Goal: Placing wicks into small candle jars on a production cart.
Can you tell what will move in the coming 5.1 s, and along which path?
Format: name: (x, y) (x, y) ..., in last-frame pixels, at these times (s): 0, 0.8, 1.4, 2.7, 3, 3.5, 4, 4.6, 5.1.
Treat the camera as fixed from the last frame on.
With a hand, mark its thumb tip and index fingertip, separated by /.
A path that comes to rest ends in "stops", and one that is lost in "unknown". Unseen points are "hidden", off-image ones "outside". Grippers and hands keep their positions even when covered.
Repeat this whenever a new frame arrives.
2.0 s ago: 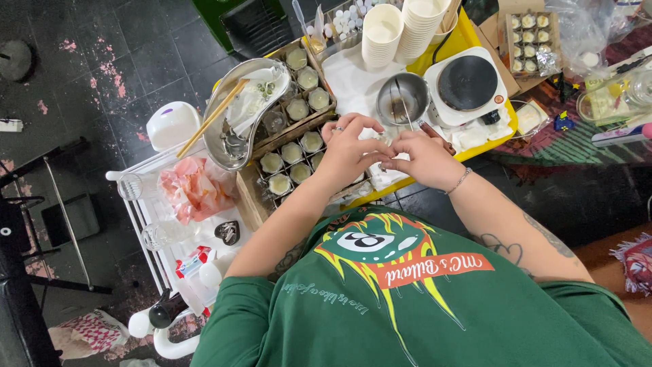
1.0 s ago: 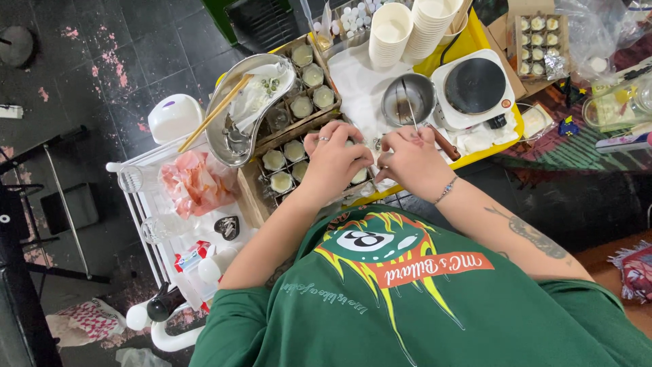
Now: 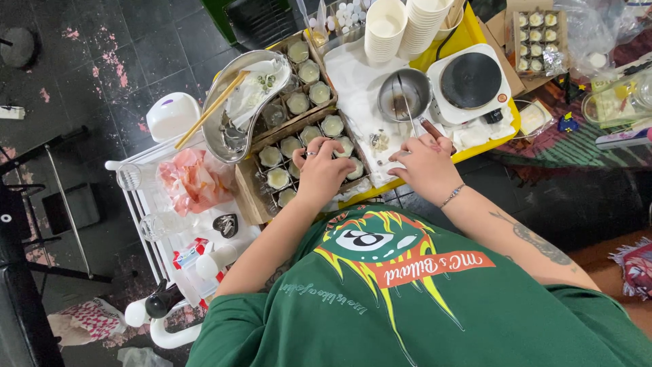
short white wick with metal tab: hidden hidden hidden (363, 165) (358, 163) (354, 163) (345, 165) hidden hidden
left hand: (350, 172)/(350, 172) (343, 165)/(345, 168) (343, 166)/(347, 167) (360, 170)/(356, 165) (353, 171)/(351, 164) (346, 173)/(339, 169) (354, 171)/(351, 165) (382, 172)/(375, 169) (371, 146)/(369, 142)
right hand: (392, 173)/(394, 165) (390, 174)/(394, 166) (397, 168)/(394, 164) (368, 175)/(371, 166) (361, 174)/(367, 168) (364, 167)/(369, 161) (381, 156)/(386, 151) (395, 175)/(403, 173) (404, 159)/(400, 151)

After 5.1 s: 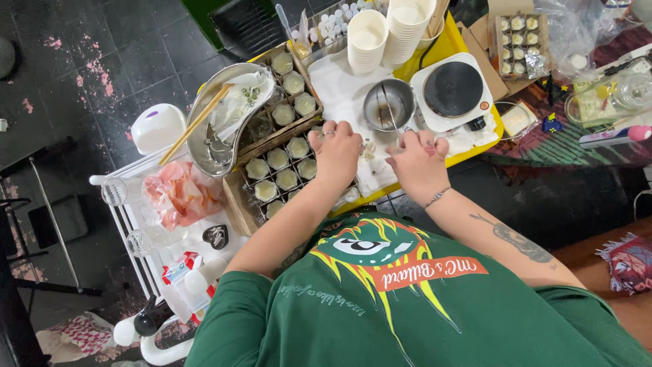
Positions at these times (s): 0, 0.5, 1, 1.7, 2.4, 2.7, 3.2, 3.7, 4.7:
short white wick with metal tab: hidden hidden hidden (370, 149) (374, 149) (376, 148) (378, 147) (380, 146) (384, 146)
left hand: (359, 152)/(357, 148) (360, 163)/(357, 155) (361, 163)/(363, 152) (365, 161)/(363, 150) (374, 155)/(372, 145) (378, 160)/(372, 143) (375, 155)/(372, 148) (375, 154)/(372, 147) (370, 154)/(367, 153)
right hand: (391, 164)/(387, 156) (390, 171)/(392, 164) (390, 155)/(389, 145) (392, 144)/(391, 139) (380, 148)/(384, 142) (381, 148)/(383, 142) (383, 143)/(385, 140) (386, 141)/(390, 141) (390, 141)/(394, 140)

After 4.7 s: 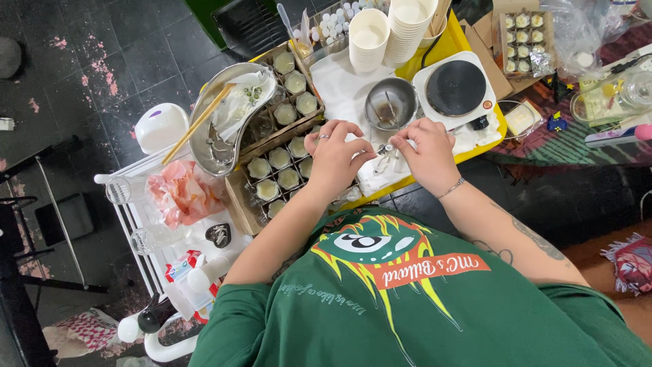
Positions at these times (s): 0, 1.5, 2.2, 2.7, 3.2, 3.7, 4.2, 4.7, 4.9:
short white wick with metal tab: (386, 149) (412, 134) (424, 137) (423, 135) (420, 134) (381, 139) (375, 141) (386, 127) (386, 121)
left hand: (373, 157)/(369, 156) (382, 147)/(377, 135) (384, 145)/(381, 140) (381, 120)/(385, 113) (377, 122)/(378, 114) (370, 157)/(367, 152) (366, 150)/(361, 146) (377, 133)/(373, 132) (378, 125)/(371, 123)
right hand: (393, 144)/(396, 143) (421, 131)/(422, 126) (431, 137)/(434, 131) (431, 137)/(433, 129) (426, 137)/(427, 130) (391, 139)/(385, 133) (381, 152)/(378, 129) (387, 137)/(388, 124) (387, 130)/(390, 120)

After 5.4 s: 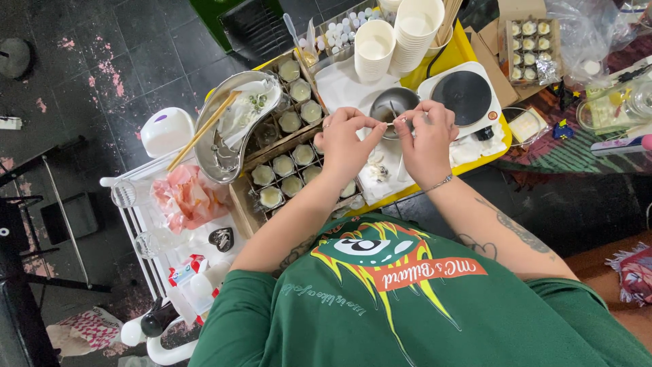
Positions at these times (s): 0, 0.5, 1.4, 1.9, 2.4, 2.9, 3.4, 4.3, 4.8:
short white wick with metal tab: (390, 123) (398, 126) (390, 131) (387, 127) (386, 125) (386, 131) (388, 131) (313, 163) (329, 190)
left hand: (384, 130)/(377, 129) (392, 135)/(387, 134) (379, 140)/(376, 141) (377, 135)/(373, 136) (378, 133)/(374, 133) (380, 137)/(377, 135) (381, 138)/(374, 136) (307, 171)/(301, 168) (320, 199)/(317, 193)
right hand: (395, 123)/(400, 122) (411, 120)/(403, 121) (406, 115)/(408, 112) (408, 116)/(410, 112) (410, 115)/(411, 105) (392, 139)/(395, 131) (396, 135)/(400, 131) (363, 173)/(362, 159) (340, 200)/(332, 187)

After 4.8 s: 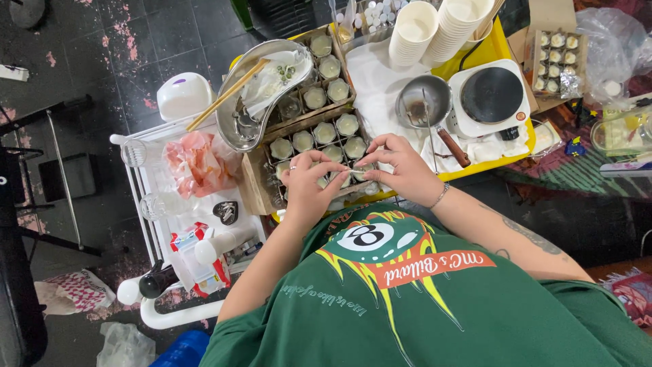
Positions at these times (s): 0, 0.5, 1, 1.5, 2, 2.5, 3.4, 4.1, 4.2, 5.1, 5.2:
short white wick with metal tab: hidden hidden hidden hidden hidden (402, 160) (409, 156) (416, 162) (415, 161) (405, 151) (404, 151)
left hand: (346, 178)/(343, 172) (346, 174)/(344, 170) (315, 135)/(313, 140) (311, 140)/(316, 141) (314, 137)/(319, 139) (311, 136)/(325, 126) (379, 157)/(383, 151) (395, 157)/(393, 155) (396, 154)/(393, 153) stops
right hand: (366, 181)/(359, 168) (363, 173)/(361, 166) (386, 168)/(383, 155) (394, 165)/(391, 155) (404, 156)/(404, 148) (407, 169)/(408, 159) (410, 164)/(412, 156) (419, 165)/(419, 157) (418, 165)/(420, 155) (411, 160)/(417, 155) (412, 161)/(416, 157)

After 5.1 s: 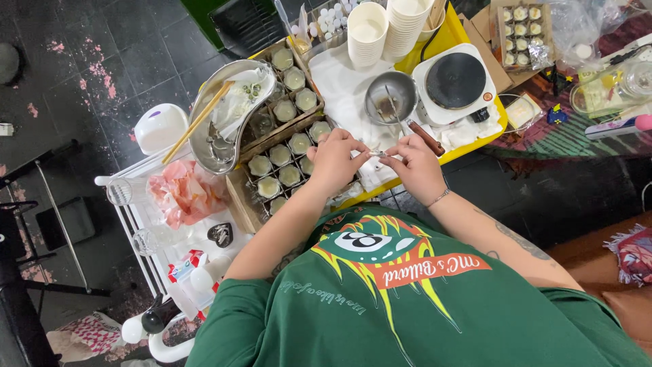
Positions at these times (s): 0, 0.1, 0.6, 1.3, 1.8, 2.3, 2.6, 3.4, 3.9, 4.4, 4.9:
short white wick with metal tab: (375, 154) (374, 154) (381, 160) (388, 151) (378, 152) (375, 158) (371, 160) (326, 173) (313, 165) (313, 167) hidden
left hand: (368, 159)/(366, 155) (364, 157)/(363, 153) (357, 155)/(355, 155) (364, 167)/(364, 159) (377, 158)/(375, 152) (371, 169)/(364, 163) (368, 175)/(364, 167) (321, 182)/(317, 175) (295, 182)/(285, 166) (288, 185)/(279, 171) (286, 187)/(277, 172)
right hand: (382, 162)/(387, 156) (382, 163)/(386, 158) (388, 163)/(391, 160) (393, 155)/(396, 150) (382, 158)/(384, 152) (380, 159)/(386, 153) (378, 159)/(382, 152) (337, 172)/(344, 165) (316, 167)/(321, 161) (319, 168)/(322, 164) (322, 161)/(324, 162)

